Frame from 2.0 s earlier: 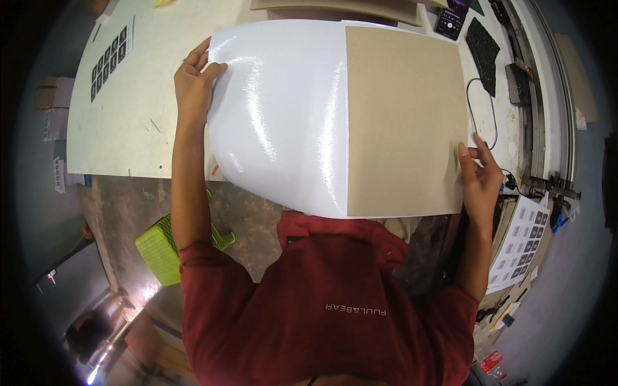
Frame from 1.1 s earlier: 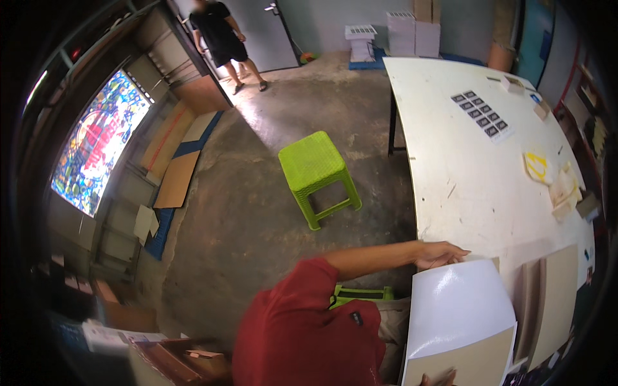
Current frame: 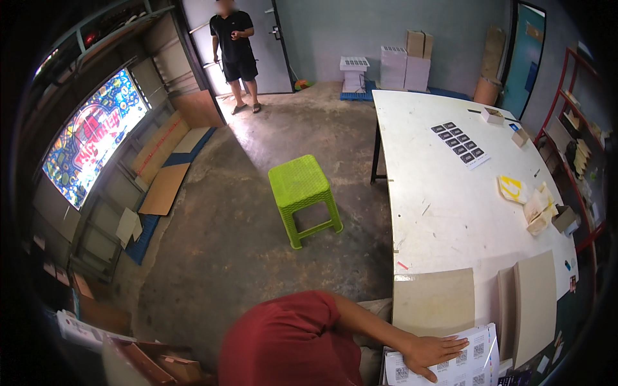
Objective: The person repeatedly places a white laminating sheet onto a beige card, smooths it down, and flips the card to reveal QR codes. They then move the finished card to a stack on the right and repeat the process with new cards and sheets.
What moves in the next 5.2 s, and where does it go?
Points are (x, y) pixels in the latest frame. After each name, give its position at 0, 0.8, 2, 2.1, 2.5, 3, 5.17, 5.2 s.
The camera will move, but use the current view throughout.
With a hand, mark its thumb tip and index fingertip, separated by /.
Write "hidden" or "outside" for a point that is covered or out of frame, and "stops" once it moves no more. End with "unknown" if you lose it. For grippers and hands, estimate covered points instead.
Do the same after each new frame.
left hand: (432, 380)/(463, 353) (444, 378)/(476, 341) outside/(459, 357) outside/(459, 355) outside/(453, 357) (423, 383)/(450, 355) (472, 374)/(493, 347) (473, 375)/(493, 348)
right hand: outside outside (443, 377)/(476, 369) (446, 377)/(478, 371) (403, 385)/(440, 384) outside (461, 366)/(486, 354) (462, 367)/(488, 355)

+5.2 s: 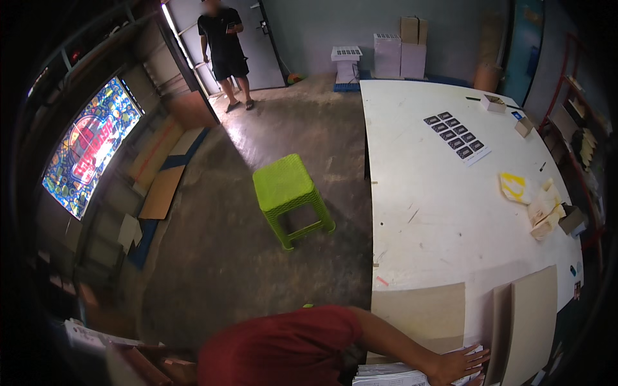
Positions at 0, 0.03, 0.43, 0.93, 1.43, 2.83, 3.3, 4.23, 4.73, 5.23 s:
left hand: outside/(482, 366) outside/(482, 366) outside/(481, 363) outside/(474, 371) outside outside/(421, 384) outside/(416, 384) outside/(405, 383) outside/(407, 378) outside/(427, 371)
right hand: (444, 385)/(474, 374) outside/(475, 375) outside outside outside outside outside outside outside (240, 324)/(233, 327)

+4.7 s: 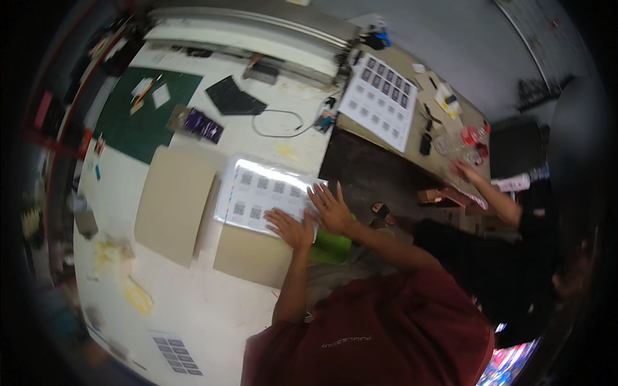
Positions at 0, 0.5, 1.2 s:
left hand: (306, 209)/(273, 210) (289, 209)/(257, 207) (317, 267)/(297, 261)
right hand: (313, 218)/(312, 192) (373, 263)/(379, 257) (386, 273)/(388, 275)

